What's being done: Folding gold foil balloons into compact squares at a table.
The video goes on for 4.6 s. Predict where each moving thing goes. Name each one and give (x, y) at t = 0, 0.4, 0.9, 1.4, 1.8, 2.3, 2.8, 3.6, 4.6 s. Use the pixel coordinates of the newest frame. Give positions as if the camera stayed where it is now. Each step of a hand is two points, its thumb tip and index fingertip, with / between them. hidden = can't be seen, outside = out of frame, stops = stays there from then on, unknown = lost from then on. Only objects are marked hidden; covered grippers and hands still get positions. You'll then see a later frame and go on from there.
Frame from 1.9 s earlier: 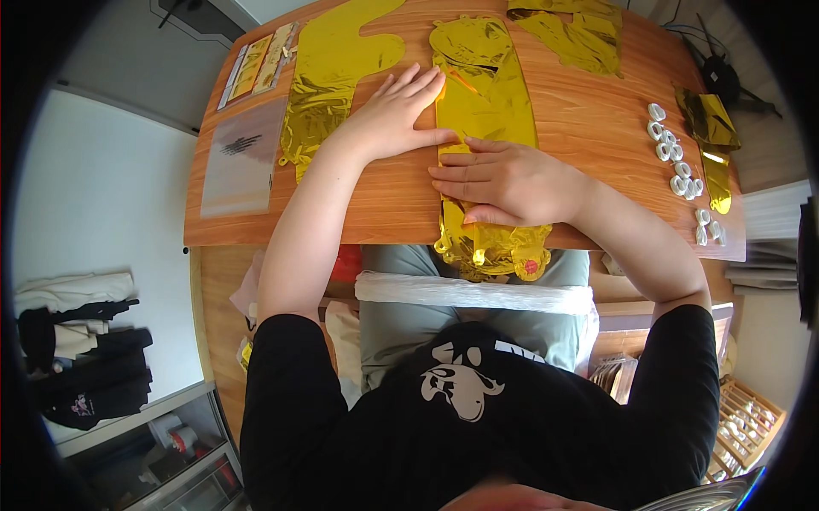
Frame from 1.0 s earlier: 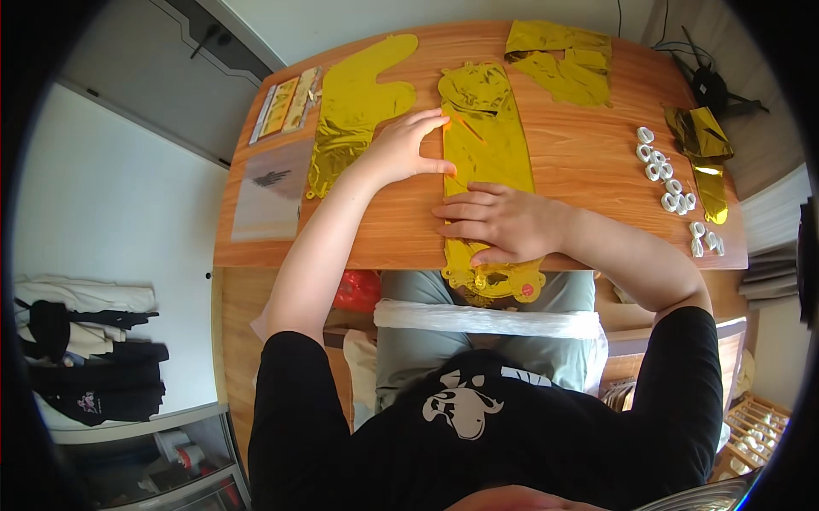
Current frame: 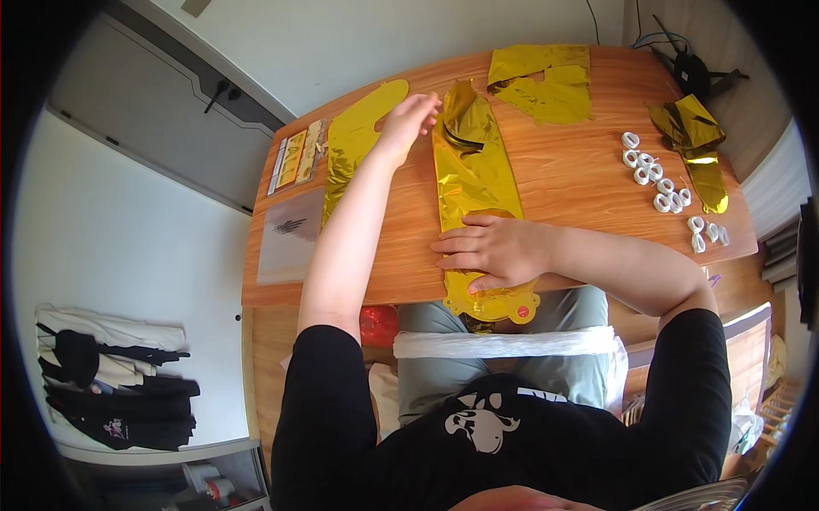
gold foil balloon with red sticker: (477, 195) (476, 199) (479, 201) (481, 209) (481, 209) (490, 206) (490, 208) (481, 210) (488, 208)
left hand: (431, 103)/(434, 110) (439, 171)/(430, 139) (456, 179)/(447, 129) (475, 216)/(477, 168) (480, 217)/(479, 162) (487, 225)/(480, 162) (490, 240)/(484, 160) unknown

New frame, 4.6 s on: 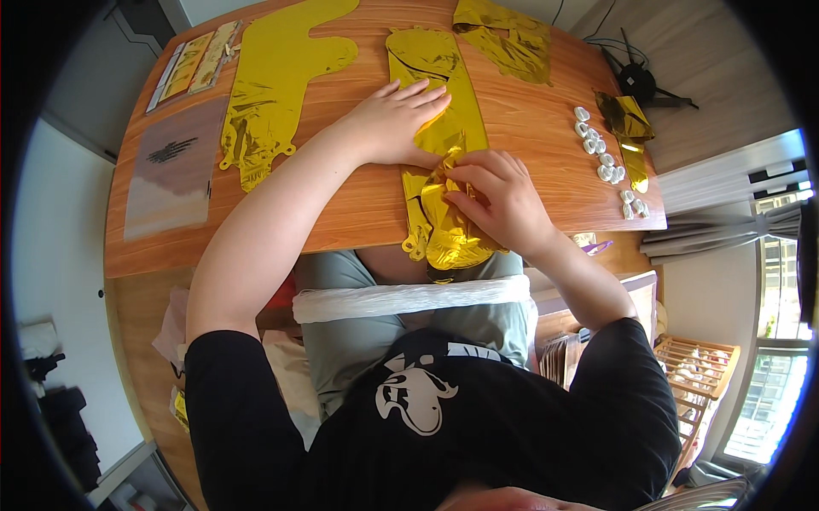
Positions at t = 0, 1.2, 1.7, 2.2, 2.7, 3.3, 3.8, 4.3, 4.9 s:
gold foil balloon with red sticker: (448, 143) (445, 142) (445, 143) (443, 144) (442, 166) (442, 190) stops
right hand: (459, 196)/(454, 166) (467, 198)/(466, 137) (477, 205)/(468, 139) (503, 181)/(481, 168) (488, 242)/(473, 201) (473, 248)/(448, 228) (477, 253)/(455, 234) (495, 237)/(482, 224) (490, 244)/(477, 228)

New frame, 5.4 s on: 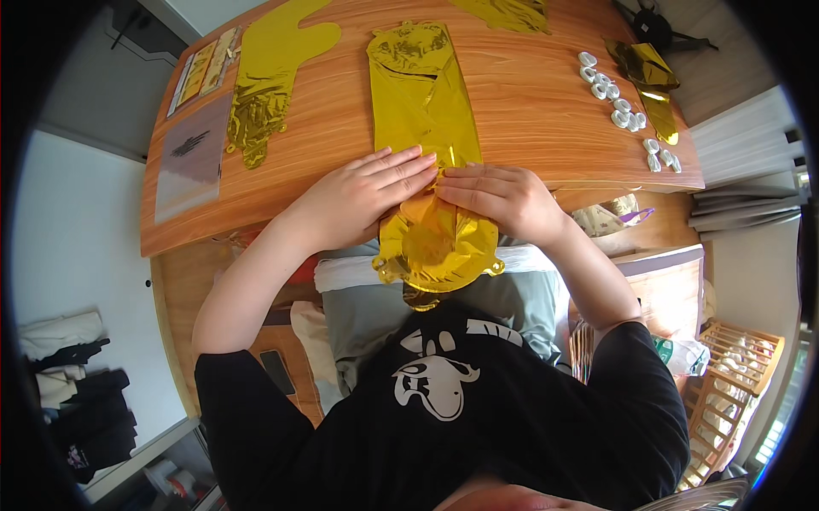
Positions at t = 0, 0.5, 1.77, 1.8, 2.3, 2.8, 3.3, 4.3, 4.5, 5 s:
gold foil balloon with red sticker: (427, 144) (424, 103) (422, 118) (422, 118) (417, 111) (416, 111) (415, 114) (418, 107) (416, 109) (430, 113)
left hand: (396, 203)/(431, 170) (400, 146)/(398, 139) (387, 185)/(378, 171) (388, 182)/(378, 165) (389, 185)/(351, 114) (389, 193)/(358, 124) (381, 203)/(385, 192) (458, 213)/(460, 160) (454, 214)/(460, 161) (423, 209)/(433, 178)
right hand: (470, 208)/(443, 189) (452, 139)/(443, 113) (455, 167)/(458, 157) (455, 164)/(459, 157) (449, 149)/(456, 144) (446, 145)/(458, 141) (446, 145)/(458, 143) (478, 198)/(472, 164) (480, 208)/(470, 178) (494, 203)/(484, 194)

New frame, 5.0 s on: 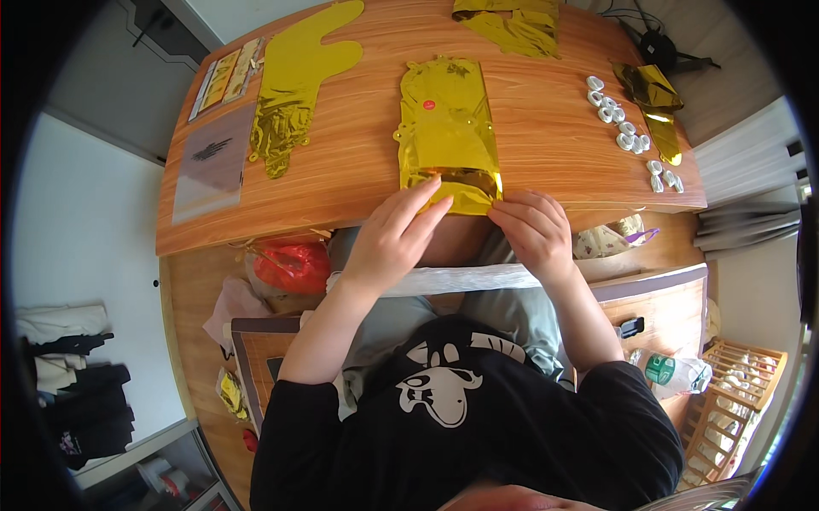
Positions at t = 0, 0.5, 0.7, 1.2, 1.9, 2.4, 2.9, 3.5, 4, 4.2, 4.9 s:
gold foil balloon with red sticker: (448, 135) (451, 149) (451, 149) (445, 159) (445, 170) (445, 163) (442, 137) (446, 177) stops
left hand: (437, 226)/(449, 197) (418, 225)/(431, 158) (419, 222)/(431, 153) (401, 210)/(418, 160) (401, 210)/(420, 172) (405, 201)/(427, 175) (427, 182)/(414, 165) (401, 205)/(425, 182) (409, 211)/(441, 177) (406, 213)/(442, 173) (412, 214)/(441, 192)
right hand: (505, 223)/(496, 213) (498, 215)/(497, 160) (498, 206)/(488, 148) (500, 207)/(476, 158) (492, 208)/(468, 185) (492, 197)/(477, 173) (489, 160)/(490, 145) (499, 204)/(475, 187) (494, 207)/(476, 187) stops

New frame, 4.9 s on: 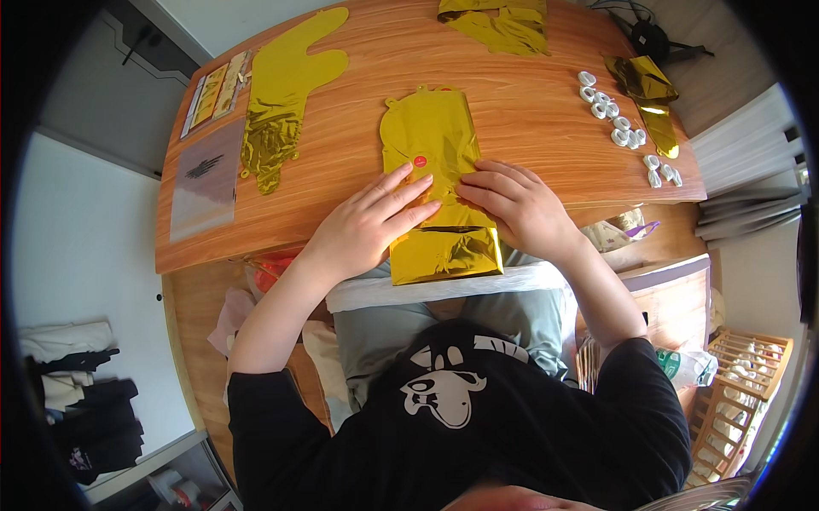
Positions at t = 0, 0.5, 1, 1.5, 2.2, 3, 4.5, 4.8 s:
gold foil balloon with red sticker: (439, 184) (437, 187) (435, 137) (424, 145) (433, 193) (432, 173) (428, 143) (429, 147)
left hand: (403, 224)/(431, 201) (402, 221)/(429, 188) (394, 175)/(373, 125) (383, 194)/(346, 124) (396, 224)/(421, 199) (389, 220)/(405, 199) (399, 181)/(369, 121) (396, 179)/(376, 130)
right hand: (482, 209)/(463, 189) (486, 207)/(467, 187) (479, 168)/(494, 118) (475, 175)/(487, 131) (470, 222)/(461, 200) (478, 215)/(467, 184) (466, 154)/(483, 113) (465, 154)/(483, 111)

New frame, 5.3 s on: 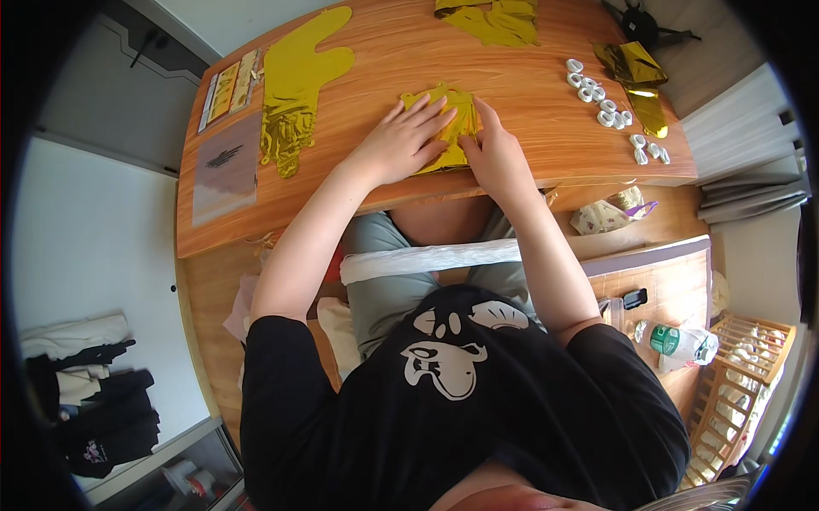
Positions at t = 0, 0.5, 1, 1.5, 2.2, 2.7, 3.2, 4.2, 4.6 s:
right hand: (462, 138)/(478, 99) (484, 161)/(491, 123) (484, 172)/(486, 144) (499, 182)/(493, 166) (511, 195)/(489, 169) (494, 174)/(490, 168) (487, 166)/(485, 157) (480, 176)/(492, 165) (494, 169)/(496, 149)

